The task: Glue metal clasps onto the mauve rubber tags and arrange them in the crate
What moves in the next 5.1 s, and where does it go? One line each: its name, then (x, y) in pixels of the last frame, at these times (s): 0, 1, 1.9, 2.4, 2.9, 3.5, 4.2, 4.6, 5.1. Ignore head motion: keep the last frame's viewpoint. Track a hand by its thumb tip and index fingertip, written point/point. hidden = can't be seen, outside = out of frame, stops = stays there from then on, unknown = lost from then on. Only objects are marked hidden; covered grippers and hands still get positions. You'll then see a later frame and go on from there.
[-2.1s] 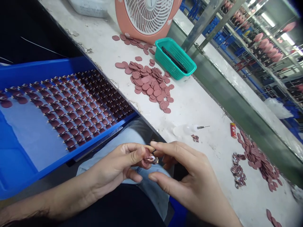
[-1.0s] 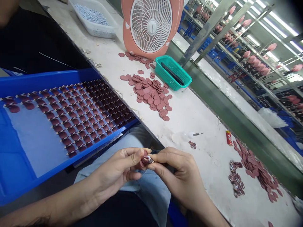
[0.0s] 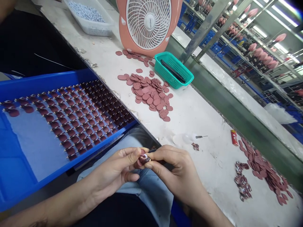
mauve rubber tag with metal clasp: (143, 158) (125, 130) (53, 119) (22, 115) (34, 114) stops
mauve rubber tag: hidden hidden hidden hidden hidden hidden (171, 144) (158, 146) (157, 156)
clear needle-tip glue bottle: (184, 139) (184, 139) (184, 139) (184, 139) (184, 139) (184, 139) (190, 151) (183, 161) (206, 195)
left hand: (144, 150)/(146, 152) (122, 130)/(121, 134) unknown
right hand: (145, 162)/(143, 163) (122, 140)/(119, 135) unknown

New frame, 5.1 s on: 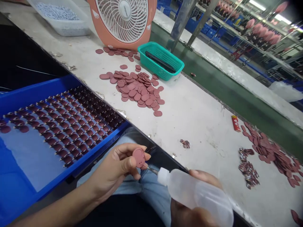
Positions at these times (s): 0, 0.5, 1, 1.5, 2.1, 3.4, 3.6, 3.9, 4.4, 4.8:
mauve rubber tag: (139, 157) (136, 156) (136, 155) (136, 155) (137, 154) (120, 145) (125, 149) (129, 158) (130, 170) (130, 169)
metal clasp: (185, 144) (185, 144) (185, 144) (185, 144) (185, 144) (185, 141) (186, 143) (191, 149) (144, 164) (140, 166)
clear needle-tip glue bottle: (196, 194) (188, 187) (192, 188) (187, 182) (187, 177) (165, 121) stops
left hand: (139, 159)/(143, 150) (138, 158)/(142, 149) (137, 156)/(141, 149) (134, 159)/(141, 149) (136, 157)/(142, 148) (115, 138)/(123, 136) (130, 139)/(142, 145) (131, 149)/(139, 152) (130, 163)/(133, 175) (131, 161)/(137, 173)
right hand: (196, 209)/(187, 176) (191, 194)/(179, 173) (197, 192)/(182, 171) (187, 184)/(181, 167) (190, 177)/(182, 163) (187, 136)/(182, 131) (189, 143)/(184, 142) (190, 151)/(189, 147) (139, 174)/(138, 168) (136, 175)/(135, 168)

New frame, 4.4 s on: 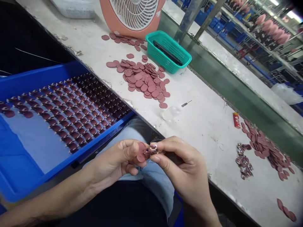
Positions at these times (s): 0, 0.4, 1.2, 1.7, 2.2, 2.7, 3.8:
mauve rubber tag: (141, 152) (141, 152) (140, 154) (137, 155) (138, 155) (136, 153) (141, 118)
metal clasp: (152, 148) (149, 150) (145, 160) (142, 162) (144, 160) (140, 158) (136, 124)
left hand: (143, 145)/(142, 158) (143, 143)/(146, 156) (144, 149)/(144, 159) (141, 149)/(142, 161) (143, 149)/(143, 160) (140, 146)/(142, 156) (136, 129)/(129, 130)
right hand: (150, 156)/(150, 150) (147, 157)/(146, 150) (146, 162)/(143, 159) (143, 167)/(140, 159) (145, 164)/(140, 161) (141, 160)/(138, 161) (143, 131)/(137, 124)

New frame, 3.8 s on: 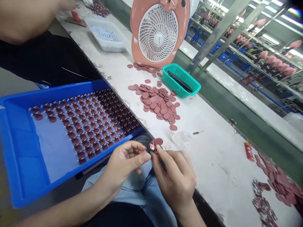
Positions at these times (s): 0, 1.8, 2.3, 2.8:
mauve rubber tag: (158, 142) (38, 124) hidden hidden
metal clasp: (152, 146) (35, 118) hidden hidden
left hand: (154, 153)/(144, 150) (39, 120)/(36, 114) unknown

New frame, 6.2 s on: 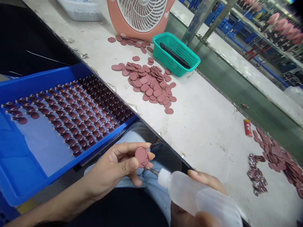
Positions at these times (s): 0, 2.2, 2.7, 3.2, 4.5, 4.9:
mauve rubber tag: (142, 157) hidden hidden (167, 126) (149, 160) (148, 162)
metal clasp: hidden hidden (285, 128) outside (158, 164) (155, 169)
clear needle-tip glue bottle: (201, 199) (199, 121) stops
right hand: (183, 189)/(182, 175) (223, 119)/(228, 109) (296, 115)/(299, 115) outside/(299, 83) (159, 169)/(155, 164) (158, 170)/(150, 171)

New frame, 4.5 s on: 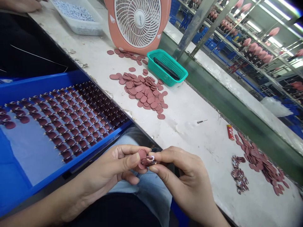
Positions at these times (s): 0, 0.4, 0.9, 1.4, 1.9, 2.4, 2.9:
mauve rubber tag: (142, 158) (141, 160) (141, 170) (136, 165) (137, 164) (135, 165) (129, 165)
metal clasp: (150, 161) (147, 165) (147, 182) (142, 171) (142, 171) (140, 171) (133, 169)
left hand: (145, 155)/(149, 155) (145, 156)/(150, 157) (143, 168)/(151, 165) (140, 160)/(147, 163) (140, 161)/(146, 164) (139, 161)/(144, 165) (130, 162)/(137, 160)
right hand: (150, 165)/(147, 160) (149, 166)/(142, 165) (150, 184)/(143, 176) (144, 184)/(144, 155) (144, 174)/(138, 170) (141, 172)/(136, 169) (137, 171)/(127, 169)

